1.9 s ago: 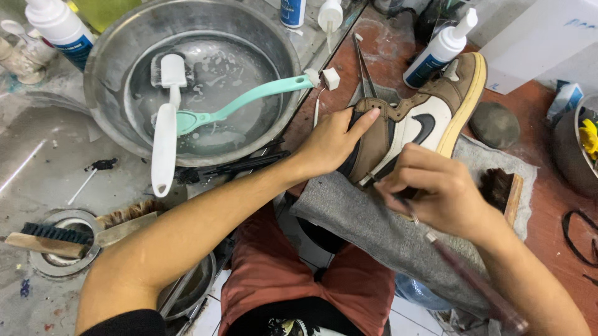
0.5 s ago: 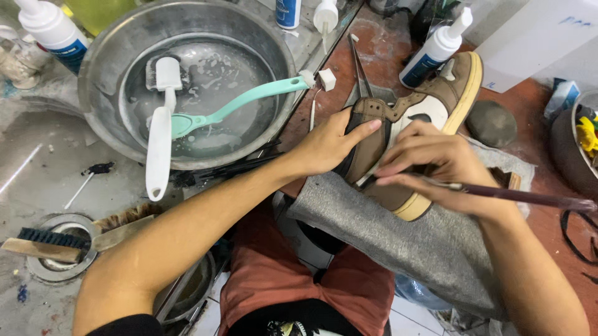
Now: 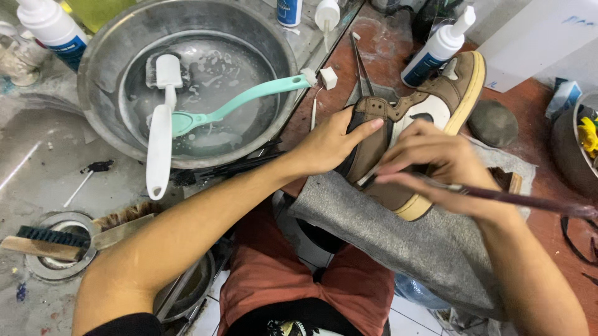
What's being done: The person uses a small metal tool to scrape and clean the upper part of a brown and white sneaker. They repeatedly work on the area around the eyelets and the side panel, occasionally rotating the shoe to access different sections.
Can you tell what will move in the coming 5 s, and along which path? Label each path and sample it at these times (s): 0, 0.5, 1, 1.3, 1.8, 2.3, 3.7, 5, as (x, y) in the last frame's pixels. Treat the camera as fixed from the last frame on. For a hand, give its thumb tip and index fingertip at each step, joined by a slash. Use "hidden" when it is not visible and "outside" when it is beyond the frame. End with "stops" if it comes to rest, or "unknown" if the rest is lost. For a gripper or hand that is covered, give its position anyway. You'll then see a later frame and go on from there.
brown and white sneaker: (418, 125) (418, 124) (419, 124) (419, 125) (413, 143) (418, 141) (545, 192) (510, 170)
metal palette knife with dark red handle: (460, 189) (460, 188) (445, 202) (443, 203) (491, 168) (501, 170) outside outside
left hand: (379, 121)/(384, 116) (380, 121)/(383, 117) (380, 121)/(383, 118) (380, 120)/(383, 118) (366, 188)/(390, 140) (389, 130)/(402, 126) (515, 108)/(496, 138) (472, 97)/(480, 118)
right hand: (383, 190)/(379, 177) (384, 184)/(378, 172) (374, 183)/(368, 179) (375, 187)/(365, 182) (415, 131)/(423, 131) (425, 127)/(435, 125) outside/(580, 152) outside/(575, 141)

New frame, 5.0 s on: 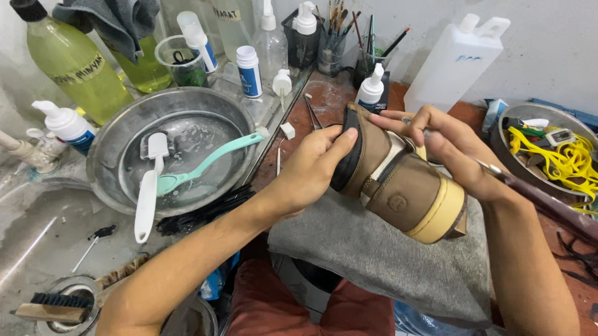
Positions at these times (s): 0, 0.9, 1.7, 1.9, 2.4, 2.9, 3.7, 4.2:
brown and white sneaker: (400, 177) (401, 182) (397, 177) (399, 181) (397, 182) (393, 180) (389, 171) (389, 180)
metal palette knife with dark red handle: (500, 175) (528, 197) (540, 216) (505, 180) (491, 178) (519, 209) (502, 176) (502, 219)
left hand: (356, 130)/(373, 144) (360, 136)/(373, 154) (352, 131)/(346, 157) (357, 134)/(362, 158) (359, 136)/(352, 162) (354, 133)/(355, 159) (345, 124)/(354, 149) (352, 133)/(343, 159)
right hand: (425, 137)/(420, 149) (446, 179)/(436, 185) (456, 179)/(450, 191) (434, 135)/(437, 162) (416, 130)/(424, 156) (434, 175)/(439, 189) (426, 128)/(421, 162) (423, 175)/(423, 190)

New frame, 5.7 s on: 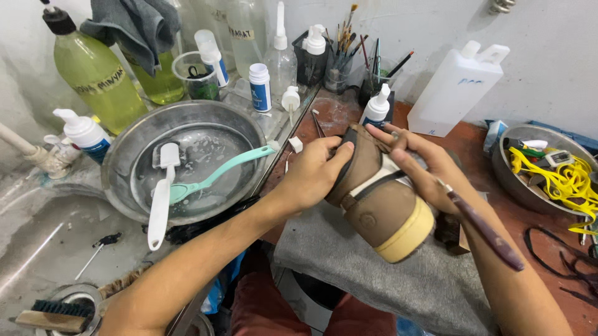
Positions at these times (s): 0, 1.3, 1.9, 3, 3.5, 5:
brown and white sneaker: (378, 191) (370, 193) (365, 194) (363, 193) (369, 198) (375, 205)
metal palette knife with dark red handle: (448, 190) (457, 213) (465, 231) (471, 233) (482, 229) (470, 251)
left hand: (359, 146)/(353, 169) (350, 138)/(352, 161) (347, 137)/(349, 160) (347, 136)/(345, 160) (352, 140)/(346, 164) (354, 142)/(352, 167)
right hand: (388, 151)/(391, 167) (394, 169)/(406, 184) (394, 191)/(399, 201) (403, 196)/(403, 207) (410, 192)/(369, 202) (390, 217)/(402, 225)

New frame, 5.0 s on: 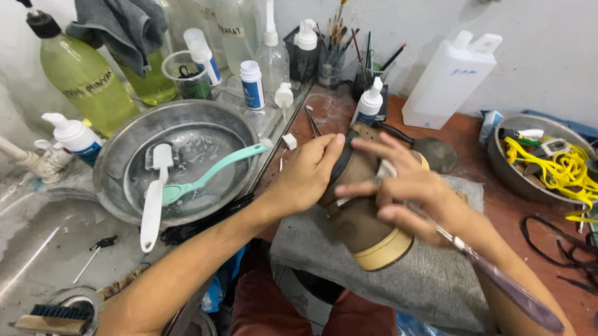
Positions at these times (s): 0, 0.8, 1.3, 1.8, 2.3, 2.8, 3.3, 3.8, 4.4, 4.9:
brown and white sneaker: (366, 201) (378, 178) (395, 164) (403, 166) (414, 181) (415, 187) (408, 187) (407, 186) (403, 187) (402, 186)
metal palette knife with dark red handle: (459, 244) (451, 174) (518, 201) (520, 194) (520, 187) (514, 176) (502, 171) (498, 171) (506, 182) (505, 180)
left hand: (343, 138)/(342, 163) (359, 147)/(370, 130) (378, 105)/(364, 64) (389, 100)/(395, 78) (403, 124)/(413, 95) (399, 130)/(408, 102) (391, 129)/(398, 96) (390, 127)/(389, 82) (387, 125)/(388, 80) (383, 119)/(385, 78)
right hand: (378, 212)/(392, 219) (400, 124)/(399, 156) (469, 120)/(469, 112) (438, 133)/(450, 133) (421, 161)/(451, 163) (425, 161)/(451, 158) (421, 150)/(444, 149) (420, 145)/(443, 145) (419, 163)/(448, 162) (416, 156)/(443, 156)

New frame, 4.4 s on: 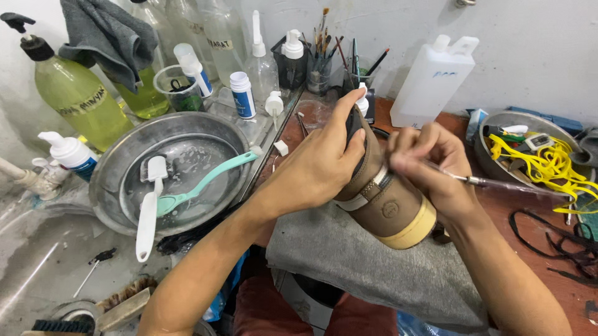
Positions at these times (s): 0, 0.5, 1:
metal palette knife with dark red handle: (474, 180) (474, 178) (466, 169)

